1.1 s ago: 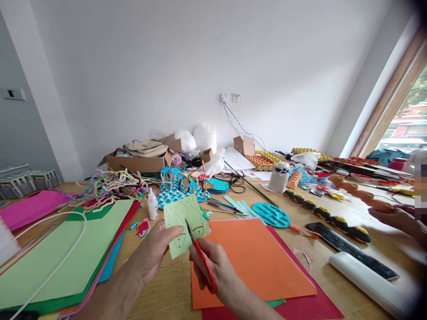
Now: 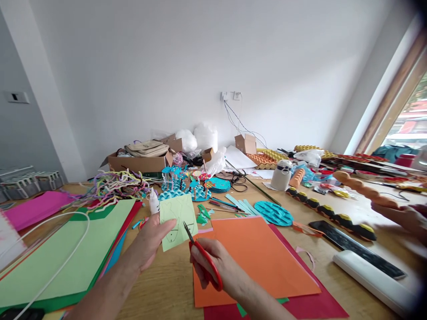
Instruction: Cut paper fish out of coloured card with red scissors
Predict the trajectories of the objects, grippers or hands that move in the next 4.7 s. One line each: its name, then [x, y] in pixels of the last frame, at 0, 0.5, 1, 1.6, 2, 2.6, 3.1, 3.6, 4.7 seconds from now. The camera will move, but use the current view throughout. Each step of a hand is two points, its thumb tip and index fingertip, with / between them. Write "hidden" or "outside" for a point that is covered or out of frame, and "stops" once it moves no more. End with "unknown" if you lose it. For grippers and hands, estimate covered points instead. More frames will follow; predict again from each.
red-handled scissors: [202, 254] [203, 254] [204, 253] [202, 253] [204, 251] [204, 249] [204, 250] [206, 245] [214, 228]
light green card with fish drawings: [178, 220] [183, 225] [188, 231] [187, 231] [190, 235] [192, 238] [191, 243] [183, 248] [179, 223]
left hand: [182, 218]/[186, 206] [187, 223]/[193, 214] [192, 228]/[199, 219] [190, 228]/[197, 217] [194, 234]/[202, 223] [198, 239]/[208, 230] [198, 246]/[209, 236] [194, 247]/[195, 245] [182, 235]/[182, 220]
right hand: [189, 244]/[193, 265] [191, 242]/[193, 266] [192, 241]/[196, 263] [190, 240]/[198, 262] [194, 239]/[199, 263] [195, 236]/[196, 260] [195, 237]/[195, 259] [200, 230]/[198, 251] [205, 225]/[210, 232]

